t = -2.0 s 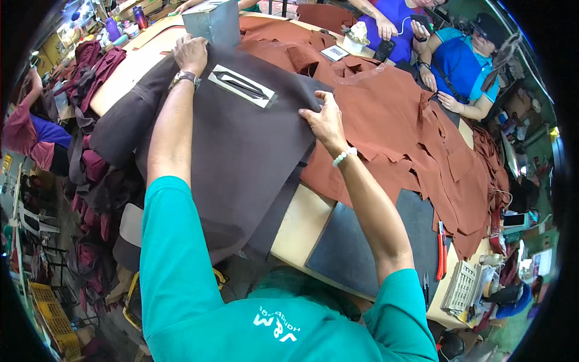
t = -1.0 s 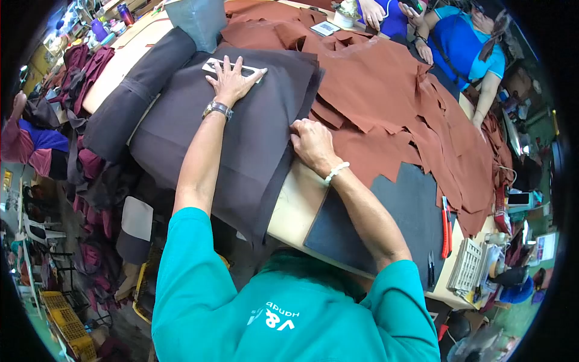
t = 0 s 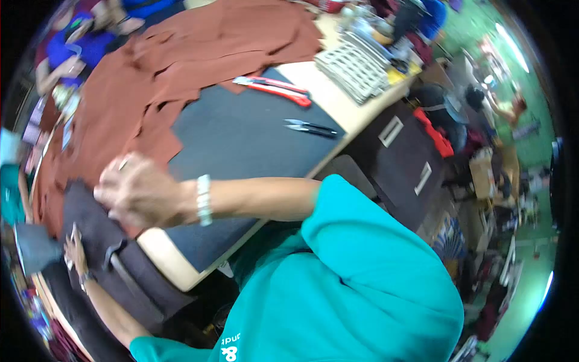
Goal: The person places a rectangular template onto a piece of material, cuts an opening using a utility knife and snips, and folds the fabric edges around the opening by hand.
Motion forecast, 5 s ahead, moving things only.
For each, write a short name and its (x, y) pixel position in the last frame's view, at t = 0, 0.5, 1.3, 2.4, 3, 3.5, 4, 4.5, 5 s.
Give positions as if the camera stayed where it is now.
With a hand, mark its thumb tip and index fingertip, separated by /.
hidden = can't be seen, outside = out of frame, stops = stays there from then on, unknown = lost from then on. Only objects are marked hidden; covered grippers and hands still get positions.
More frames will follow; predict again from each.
dark fabric panel with white rectangular template: (412, 181) (420, 181) (392, 48) (181, 222) (186, 227) (198, 214) (153, 333) (155, 232) (190, 222)
left hand: (77, 239)/(72, 228) (80, 198)/(56, 199) (255, 181)/(230, 166) (170, 195)/(182, 182) (240, 194)/(225, 173) (205, 200)/(196, 210) outside (190, 152)/(183, 141) (272, 223)/(220, 189)
right hand: (116, 216)/(107, 196) (418, 166)/(426, 173) (355, 108)/(352, 94) (230, 203)/(216, 161) (217, 173)/(213, 166) (226, 159)/(217, 177) (180, 278)/(145, 241) (257, 140)/(239, 140) (271, 165)/(251, 132)

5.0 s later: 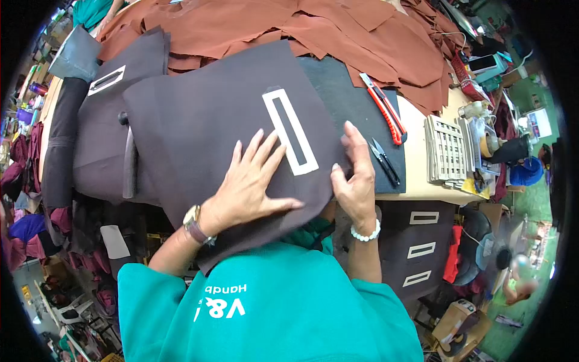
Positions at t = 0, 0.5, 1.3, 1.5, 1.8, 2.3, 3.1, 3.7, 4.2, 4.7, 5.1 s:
dark fabric panel with white rectangular template: (235, 145) (250, 149) (245, 137) (247, 133) (247, 133) (245, 137) stops
black thread snips: (385, 163) (385, 163) (337, 154) (317, 145) (371, 155) (352, 159) stops
slim orange-red utility knife: (390, 108) (390, 108) (390, 108) (390, 108) (390, 108) (371, 106) (303, 106) (298, 87) (316, 111) (331, 144) (396, 117)
left hand: (296, 206)/(281, 142) (307, 206)/(298, 147) (342, 185)/(327, 132) (333, 176)/(325, 134) (340, 184)/(318, 121) (303, 134)/(269, 86) (302, 135)/(271, 86) (304, 141)/(271, 84) (305, 141)/(272, 84) (304, 141)/(273, 86) (231, 97)/(202, 72)
right hand: (338, 162)/(347, 123) (383, 183)/(390, 174) (351, 159)/(350, 145) (323, 159)/(325, 143) (387, 161)/(395, 152) (371, 123)/(380, 110) (316, 126)/(311, 97) (308, 93)/(302, 81) (335, 121)/(324, 104) (351, 170)/(346, 143) (394, 116)/(396, 122)

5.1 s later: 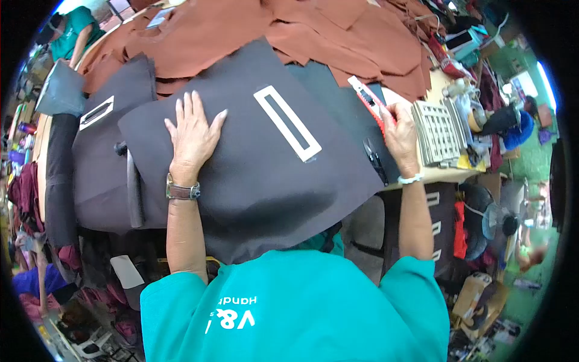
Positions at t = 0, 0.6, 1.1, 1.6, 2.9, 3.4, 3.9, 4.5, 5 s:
dark fabric panel with white rectangular template: (253, 158) (253, 157) (257, 167) (255, 175) (268, 175) (271, 163) (271, 163) (274, 162) (273, 170)
black thread snips: (375, 162) (377, 152) (290, 115) (301, 155) (307, 151) (316, 163) (315, 160) (353, 155) (331, 157)
left hand: (224, 115)/(193, 94) (226, 110)/(207, 119) (251, 115)/(259, 120) (282, 122)/(281, 118) (294, 133)/(295, 129) (295, 128)/(298, 128) (299, 138)/(302, 142) (305, 130)/(309, 129) (317, 142)/(322, 136)
right hand: (382, 110)/(385, 115) (371, 161)/(379, 149) (304, 105)/(290, 97) (313, 143)/(300, 140) (314, 144)/(318, 150) (323, 156)/(320, 162) (326, 149)/(327, 156) (331, 161)/(344, 141) (339, 148)/(332, 139)

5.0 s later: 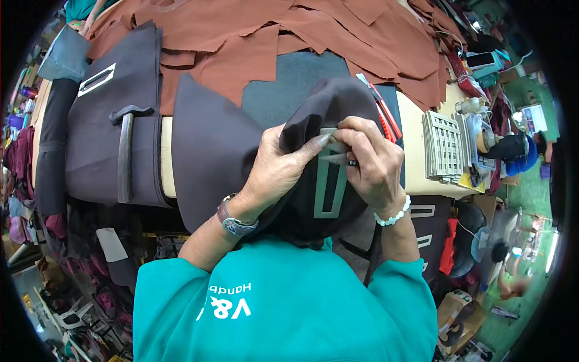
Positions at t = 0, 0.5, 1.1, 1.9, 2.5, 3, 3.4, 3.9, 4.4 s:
dark fabric panel with white rectangular template: (271, 158) (272, 138) (219, 164) (204, 114) (239, 126) (235, 128) (236, 129) (235, 135) (243, 130)
black thread snips: (344, 161) (355, 153) (325, 170) (350, 152) (335, 152) (332, 156) (328, 157) stops
left hand: (325, 138)/(331, 131) (285, 92)/(290, 83) (217, 121)/(237, 111) (264, 98)/(268, 99) (317, 110)/(320, 112) (315, 125)/(321, 130) (311, 126)/(318, 131) (309, 122)/(315, 119) (314, 130)/(318, 121)
right hand: (346, 147)/(341, 136) (322, 147)/(351, 110) (303, 167)/(310, 136) (358, 135)/(339, 120) (343, 139)/(339, 140) (338, 140)/(338, 143) (335, 143)/(336, 143) (333, 147)/(333, 146) (338, 149)/(335, 149)

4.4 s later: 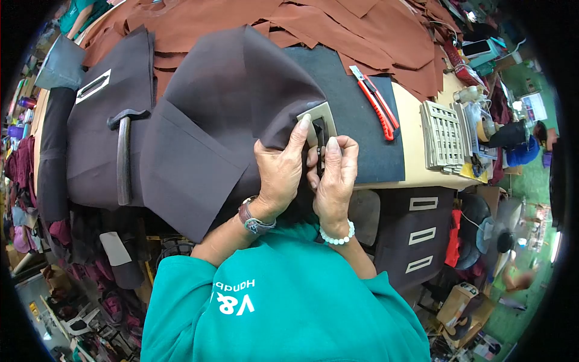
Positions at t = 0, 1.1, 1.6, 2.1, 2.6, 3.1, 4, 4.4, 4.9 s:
dark fabric panel with white rectangular template: (235, 127) (236, 128) (220, 127) (204, 121) (223, 135) (226, 133) (224, 138) (224, 142) (213, 142)
black thread snips: (320, 149) (364, 149) (366, 152) stops
left hand: (306, 122)/(310, 114) (312, 113)/(319, 108) (296, 121)/(303, 118) (254, 89)/(256, 79) (158, 159)/(128, 145) (276, 159)/(277, 149) (268, 162)/(268, 155) (236, 160)/(231, 153) (220, 160)/(213, 151)
right hand: (332, 140)/(330, 141) (354, 143)/(359, 128) (310, 118)/(314, 114) (282, 132)/(294, 97) (305, 143)/(298, 110) (307, 156)/(298, 135) (277, 148)/(283, 112) (257, 147)/(264, 109) (237, 147)/(241, 106)

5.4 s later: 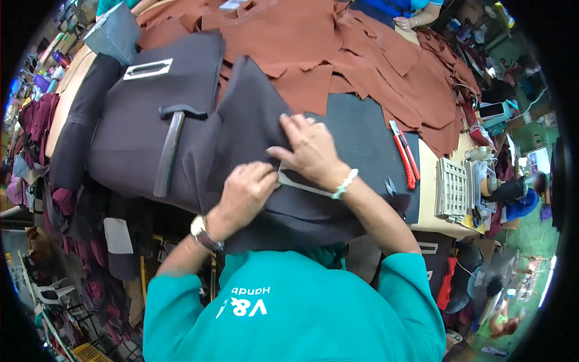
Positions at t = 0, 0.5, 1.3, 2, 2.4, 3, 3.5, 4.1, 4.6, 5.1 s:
dark fabric panel with white rectangular template: (271, 167) (214, 68) (294, 142) (298, 140) (300, 144) (297, 142) (284, 144) (277, 146) (279, 146) (266, 132)
left hand: (277, 189)/(275, 178) (274, 103)/(220, 62) (333, 178)/(324, 158) (319, 183)/(319, 172) (315, 183)/(320, 175) (315, 185)/(315, 179) (287, 196)/(285, 188) (285, 199)/(279, 180) (279, 199)/(266, 162) (250, 172)/(248, 167)
right hand: (275, 152)/(286, 124) outside (350, 158)/(350, 150) (370, 132)/(382, 108) (356, 170)/(347, 165) (322, 173)/(336, 146) (312, 176)/(318, 134) (306, 178)/(310, 137) (299, 177)/(309, 129) (298, 72)/(314, 43)

